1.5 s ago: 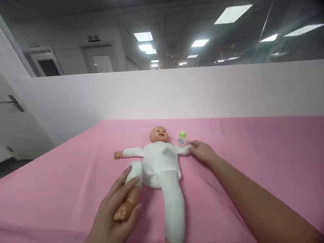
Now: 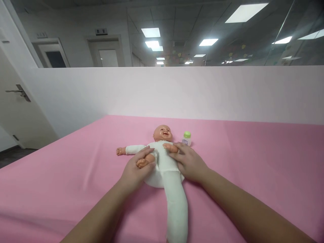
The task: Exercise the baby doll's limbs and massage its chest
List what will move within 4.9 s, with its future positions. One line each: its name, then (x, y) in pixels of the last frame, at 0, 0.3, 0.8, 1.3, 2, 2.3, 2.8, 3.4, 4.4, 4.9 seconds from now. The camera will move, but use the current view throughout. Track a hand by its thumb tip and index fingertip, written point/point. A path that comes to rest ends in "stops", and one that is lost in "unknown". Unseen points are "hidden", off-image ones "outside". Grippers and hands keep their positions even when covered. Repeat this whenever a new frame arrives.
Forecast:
left hand: (154, 161)/(154, 148) (144, 178)/(141, 160) (135, 194)/(134, 175) (137, 189)/(135, 171) (154, 165)/(154, 153) (148, 182)/(149, 163) (127, 207)/(131, 185) (133, 193)/(136, 174) (148, 186)/(151, 165) (125, 232)/(132, 200)
right hand: (176, 159)/(168, 154) (191, 146)/(193, 136) (193, 149)/(194, 148) (190, 149)/(188, 137) (177, 165)/(166, 158) (178, 158)/(173, 144) (193, 150)/(193, 145) (193, 146)/(192, 137) (189, 148)/(185, 139) (192, 153)/(194, 149)

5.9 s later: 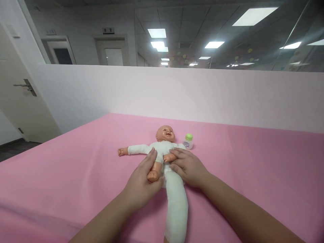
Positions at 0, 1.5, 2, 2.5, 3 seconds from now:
left hand: (161, 176)/(155, 150) (154, 173)/(151, 149) (160, 173)/(157, 149) (136, 228)/(137, 188) (133, 226)/(137, 192)
right hand: (172, 166)/(168, 165) (175, 161)/(170, 157) (174, 163)/(170, 158) (197, 149)/(198, 146) (199, 148)/(198, 144)

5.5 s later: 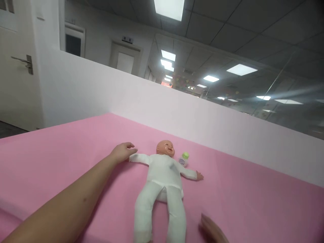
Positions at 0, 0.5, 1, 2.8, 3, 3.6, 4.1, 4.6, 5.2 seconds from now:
left hand: (137, 150)/(135, 147) (133, 159)/(128, 154) (153, 155)/(149, 139) (155, 161)/(161, 154) (156, 163)/(162, 155) (152, 159)/(156, 151) (147, 151)/(144, 153) (153, 158)/(155, 149) (156, 168)/(165, 157)

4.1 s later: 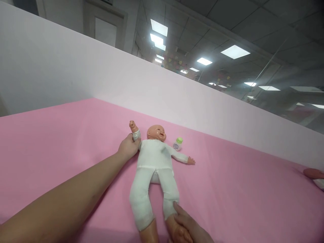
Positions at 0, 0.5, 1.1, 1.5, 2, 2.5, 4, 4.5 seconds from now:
left hand: (140, 138)/(137, 139) (146, 144)/(149, 135) (150, 153)/(159, 142) (140, 139)/(140, 137) (136, 139)/(135, 139) (152, 147)/(155, 142) (145, 138)/(146, 135) (152, 153)/(162, 145)

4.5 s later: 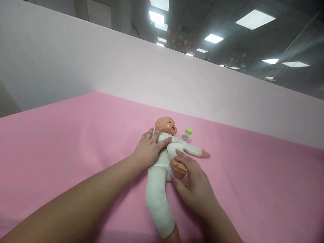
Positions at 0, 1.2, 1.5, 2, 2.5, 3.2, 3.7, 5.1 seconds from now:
baby doll in white outfit: (163, 156) (167, 161) (165, 163) (165, 162) (168, 163) (165, 162) (164, 161) (168, 164)
left hand: (160, 148)/(170, 139) (157, 139)/(158, 131) (160, 145)/(165, 134) (155, 136)/(156, 132) (146, 132)/(145, 134) (157, 144)/(163, 134) (156, 141)/(159, 133) (133, 132)/(129, 126)

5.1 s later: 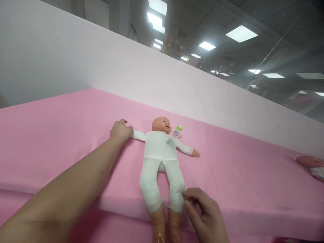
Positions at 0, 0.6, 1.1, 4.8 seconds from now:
left hand: (130, 127)/(126, 121) (151, 137)/(151, 134) (157, 139)/(155, 130) unknown
right hand: (186, 201)/(183, 197) (175, 153)/(174, 152) unknown

